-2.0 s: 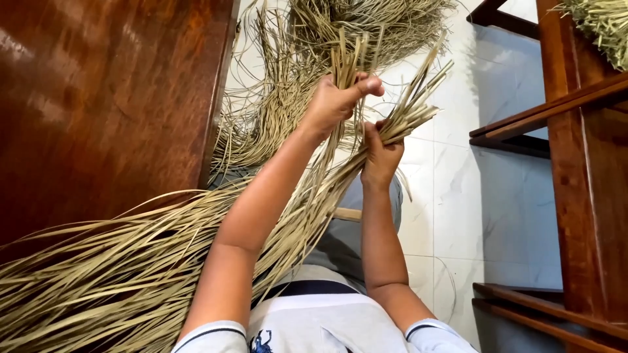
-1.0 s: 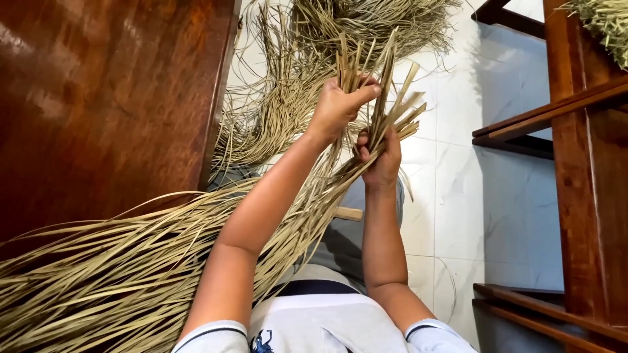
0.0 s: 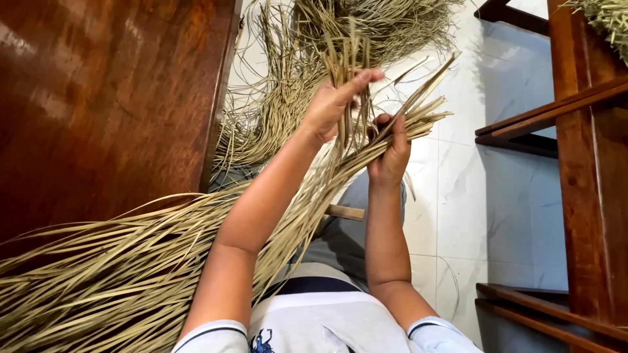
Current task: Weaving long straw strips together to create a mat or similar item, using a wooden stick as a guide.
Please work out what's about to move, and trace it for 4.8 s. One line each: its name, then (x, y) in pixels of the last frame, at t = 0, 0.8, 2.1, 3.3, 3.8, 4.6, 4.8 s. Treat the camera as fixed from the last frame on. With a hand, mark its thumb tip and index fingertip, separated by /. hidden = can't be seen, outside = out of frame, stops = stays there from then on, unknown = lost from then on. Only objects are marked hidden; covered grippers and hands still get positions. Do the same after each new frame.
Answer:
left hand: (366, 75)/(374, 78) (383, 77)/(382, 85) (371, 90)/(356, 89) (380, 101)/(367, 98) (362, 82)/(361, 83) (381, 116)/(375, 102) (377, 111)/(370, 101)
right hand: (404, 119)/(390, 118) (393, 116)/(388, 117) (392, 117)/(395, 119) (391, 118)/(396, 121) (389, 114)/(376, 113) (394, 120)/(387, 122) (414, 120)/(390, 101)

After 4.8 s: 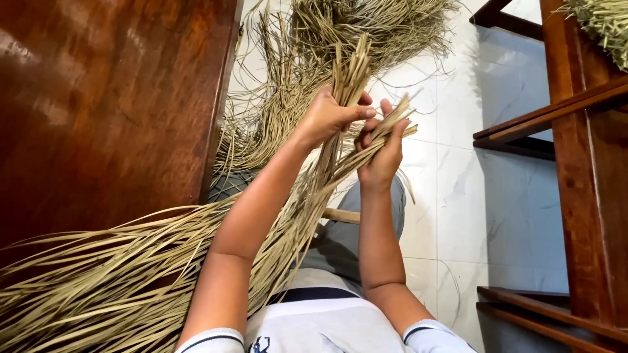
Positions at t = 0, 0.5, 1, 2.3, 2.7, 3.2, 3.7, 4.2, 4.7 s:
left hand: (375, 113)/(368, 103) (372, 153)/(369, 134) (364, 119)/(357, 112) (363, 102)/(352, 112) (384, 135)/(373, 121) (372, 111)/(360, 111) (380, 130)/(367, 119) (370, 115)/(358, 106) (377, 133)/(368, 118)
right hand: (412, 122)/(387, 103) (411, 111)/(386, 102) (381, 116)/(399, 97) (397, 120)/(404, 99) (386, 117)/(402, 105) (396, 115)/(405, 114) (383, 109)/(396, 103) (389, 112)/(399, 97) (395, 108)/(395, 100)

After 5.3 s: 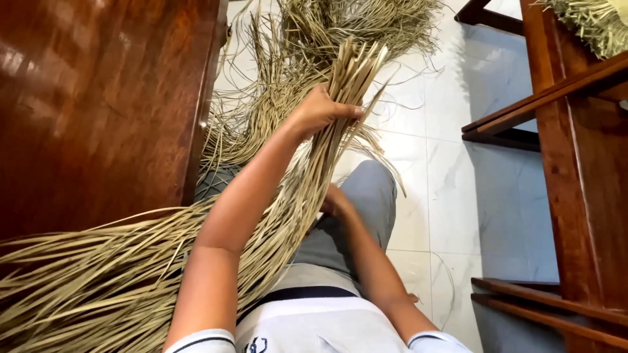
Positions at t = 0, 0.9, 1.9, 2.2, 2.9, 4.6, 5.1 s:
bundle of long straw strips: (275, 231) (272, 235) (275, 232) (275, 233) (265, 232) (91, 99) (93, 2)
left hand: (363, 115)/(351, 102) (366, 127)/(365, 116) (345, 114)/(340, 112) (347, 101)/(349, 98) (336, 73)/(337, 67) outside unknown
right hand: (332, 172)/(333, 177) (341, 152)/(341, 144) (418, 199)/(413, 189) (578, 256)/(560, 308) (433, 318)/(416, 313) unknown

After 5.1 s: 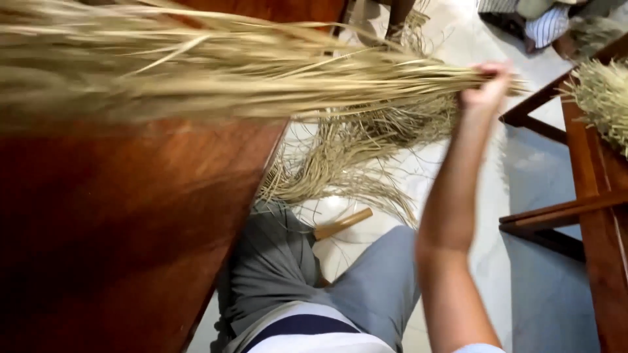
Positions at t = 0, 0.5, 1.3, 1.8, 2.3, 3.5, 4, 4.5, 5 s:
bundle of long straw strips: (216, 74) (155, 164) (207, 49) (194, 84) stops
flat wooden stick: (342, 224) (342, 224) (352, 231) (358, 239) (450, 236) (418, 266) outside (529, 334) (414, 255)
thin straw strip: hidden hidden hidden hidden hidden (402, 245) (545, 302) (481, 270) (412, 234)
right hand: (503, 59)/(501, 68) (344, 42)/(334, 57) (346, 249)/(340, 235) (348, 247)/(345, 247) (443, 241)/(449, 233) (422, 269)/(414, 269) outside unknown

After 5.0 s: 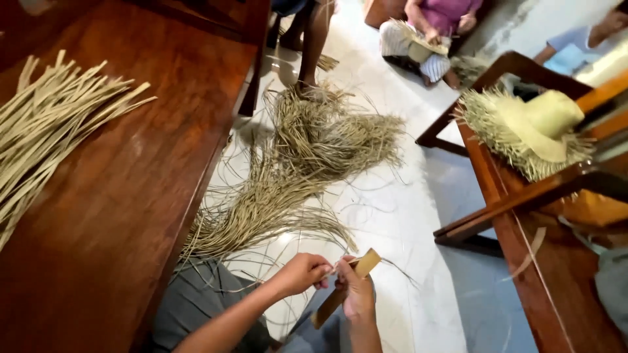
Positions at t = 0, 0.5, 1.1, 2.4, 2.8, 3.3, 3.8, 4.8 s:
flat wooden stick: (346, 287) (347, 280) (375, 248) (369, 259) (368, 261) (365, 265) (366, 267) (391, 284)
thin straw strip: (336, 269) (332, 255) (368, 218) (361, 240) (359, 237) (356, 244) (356, 244) (343, 232)
left hand: (327, 270)/(331, 279) (320, 265)/(316, 267) (355, 228)/(356, 233) (357, 247)/(356, 253) (353, 244)/(346, 247) (352, 248)/(344, 250) (350, 252)/(351, 262) (339, 237)/(341, 245)
right hand: (343, 265)/(345, 259) (334, 263)/(333, 263) (374, 225)/(370, 227) (361, 241)/(363, 244) (358, 240)/(358, 243) (356, 247)/(357, 249) (364, 241)/(359, 244) (383, 271)/(374, 289)

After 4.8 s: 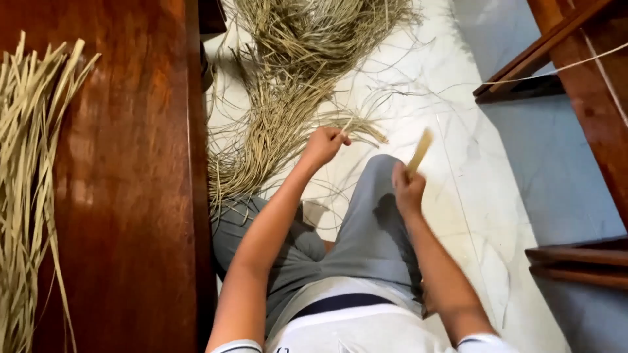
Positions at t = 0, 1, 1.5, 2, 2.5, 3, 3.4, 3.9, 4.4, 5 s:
flat wooden stick: (412, 170) (354, 120) (380, 93) (487, 88) (507, 27) (382, 64) (317, 95) (324, 93) (404, 82) (407, 67)
thin straw strip: (345, 129) (340, 139) (363, 138) (302, 98) (308, 100) (324, 111) (302, 109) (313, 101) (336, 123) (335, 119)
left hand: (343, 136)/(348, 144) (347, 151)/(346, 154) (350, 149)/(357, 161) (292, 115)/(299, 114) (309, 115)/(314, 119) (320, 121)/(323, 122) (325, 130)/(321, 137) (322, 131)/(325, 137) (284, 145)/(300, 152) (325, 130)/(328, 132)
right hand: (401, 159)/(394, 180) (341, 125)/(361, 137) (369, 105)/(384, 118) (469, 94)/(470, 105) (508, 32)/(522, 38) (367, 97)/(367, 88) (305, 107)/(325, 116) (314, 105)/(333, 110) (395, 93)/(398, 109) (376, 94)/(377, 90)

